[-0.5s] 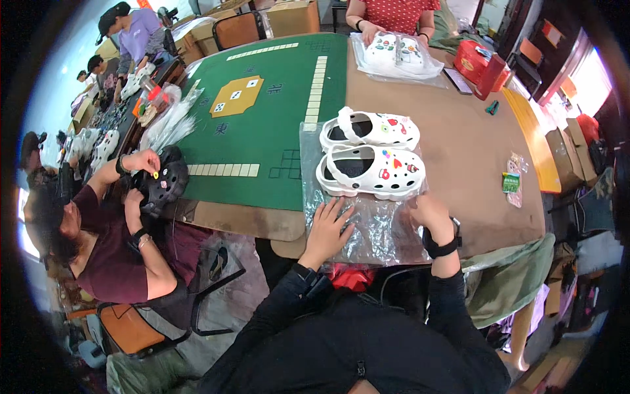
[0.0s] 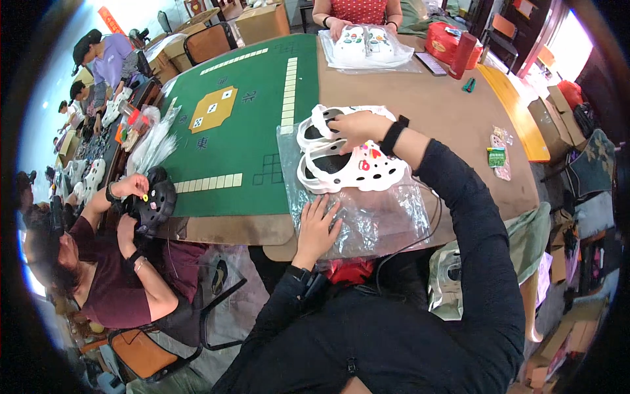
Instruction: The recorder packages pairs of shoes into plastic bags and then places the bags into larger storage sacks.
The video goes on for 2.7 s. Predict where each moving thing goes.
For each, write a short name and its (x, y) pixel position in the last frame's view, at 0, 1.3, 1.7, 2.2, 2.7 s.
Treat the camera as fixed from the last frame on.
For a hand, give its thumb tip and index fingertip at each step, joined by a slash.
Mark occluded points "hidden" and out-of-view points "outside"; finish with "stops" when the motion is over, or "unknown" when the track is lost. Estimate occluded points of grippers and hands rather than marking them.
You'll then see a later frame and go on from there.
right hand: (347, 152)/(336, 131) (364, 155)/(360, 143) (357, 153)/(358, 152) (358, 163)/(354, 148) (358, 165)/(354, 147)

